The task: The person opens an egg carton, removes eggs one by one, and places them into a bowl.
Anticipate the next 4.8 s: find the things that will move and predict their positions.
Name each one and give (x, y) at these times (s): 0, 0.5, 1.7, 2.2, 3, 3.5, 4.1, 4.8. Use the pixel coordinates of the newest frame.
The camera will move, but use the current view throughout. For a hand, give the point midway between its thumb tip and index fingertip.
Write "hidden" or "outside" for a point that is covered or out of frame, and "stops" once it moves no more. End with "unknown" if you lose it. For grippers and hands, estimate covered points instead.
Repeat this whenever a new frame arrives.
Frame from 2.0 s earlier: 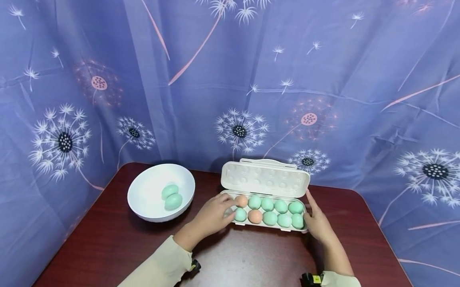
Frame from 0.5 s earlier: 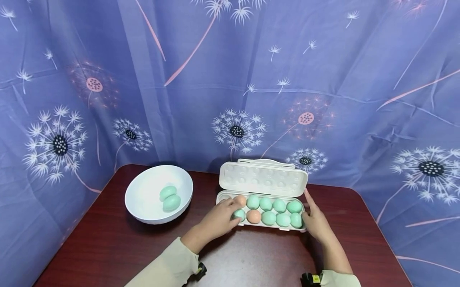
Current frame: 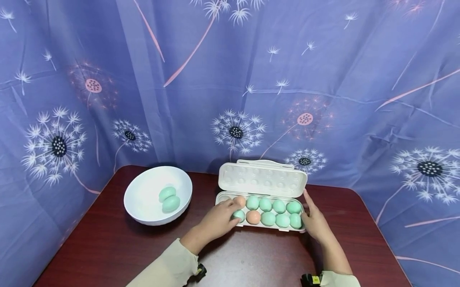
green egg: (239, 216) (238, 215) (228, 203) (216, 193) (195, 187) (183, 185) (179, 189) (180, 193)
left hand: (244, 214) (244, 214) (234, 202) (221, 193) (199, 186) (188, 185) (183, 186) (184, 191)

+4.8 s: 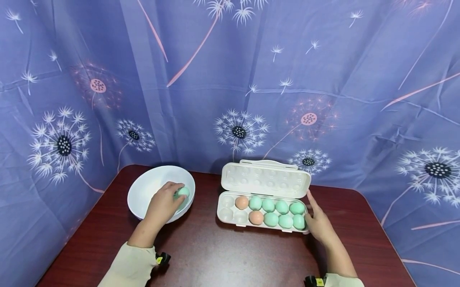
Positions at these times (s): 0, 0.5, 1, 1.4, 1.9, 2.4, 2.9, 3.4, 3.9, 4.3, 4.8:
green egg: (183, 193) (183, 197) (183, 198) (182, 199) (181, 199) (176, 200) stops
left hand: (187, 191) (187, 194) (187, 197) (186, 197) (188, 198) (189, 198) (189, 195) (197, 188) (212, 189) (223, 193) (232, 197)

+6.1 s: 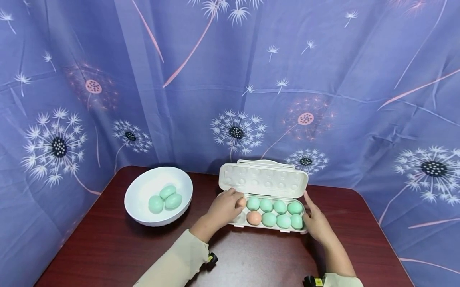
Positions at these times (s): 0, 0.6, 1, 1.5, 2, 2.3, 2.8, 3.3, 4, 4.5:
brown egg: (241, 203) (241, 202) (241, 203) (241, 201) (242, 200) (240, 198) (236, 195) (232, 195) (218, 192) (202, 192)
left hand: (245, 203) (245, 203) (245, 203) (245, 201) (247, 200) (245, 199) (241, 195) (236, 195) (223, 193) (207, 193)

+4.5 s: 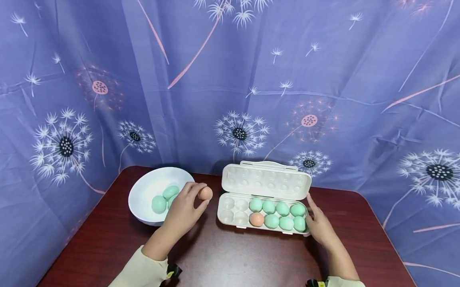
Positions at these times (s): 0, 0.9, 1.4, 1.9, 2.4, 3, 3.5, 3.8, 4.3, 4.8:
brown egg: (206, 193) (183, 192) (180, 198) (180, 203) (178, 206) (177, 205) (179, 206) (180, 206) (177, 207) (174, 209)
left hand: (210, 194) (186, 192) (183, 197) (183, 201) (181, 206) (183, 205) (182, 208) (184, 201) (197, 189) (218, 195)

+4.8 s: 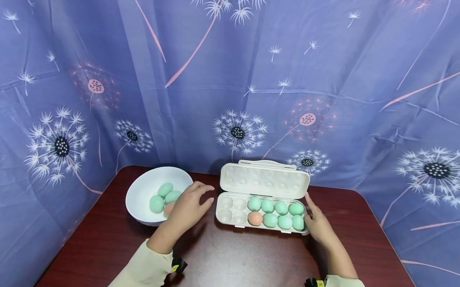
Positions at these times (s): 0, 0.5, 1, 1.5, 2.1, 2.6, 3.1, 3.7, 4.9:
brown egg: (254, 218) (254, 218) (254, 218) (254, 218) (256, 218) (256, 218) (256, 218) (256, 217) (240, 205)
left hand: (216, 194) (233, 203) (246, 207) (257, 214) (262, 220) (262, 219) (262, 219) (262, 217) (246, 202)

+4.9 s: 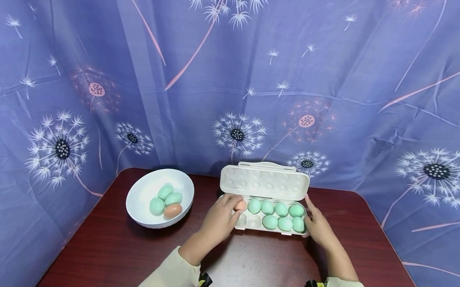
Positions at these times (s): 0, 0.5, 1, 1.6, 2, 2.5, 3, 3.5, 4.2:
brown egg: (240, 206) (227, 198) (213, 192) (191, 183) (181, 182) (182, 188) (184, 196) (184, 199) (183, 201)
left hand: (245, 204) (232, 198) (218, 191) (194, 181) (185, 179) (187, 185) (188, 192) (189, 197) (188, 199)

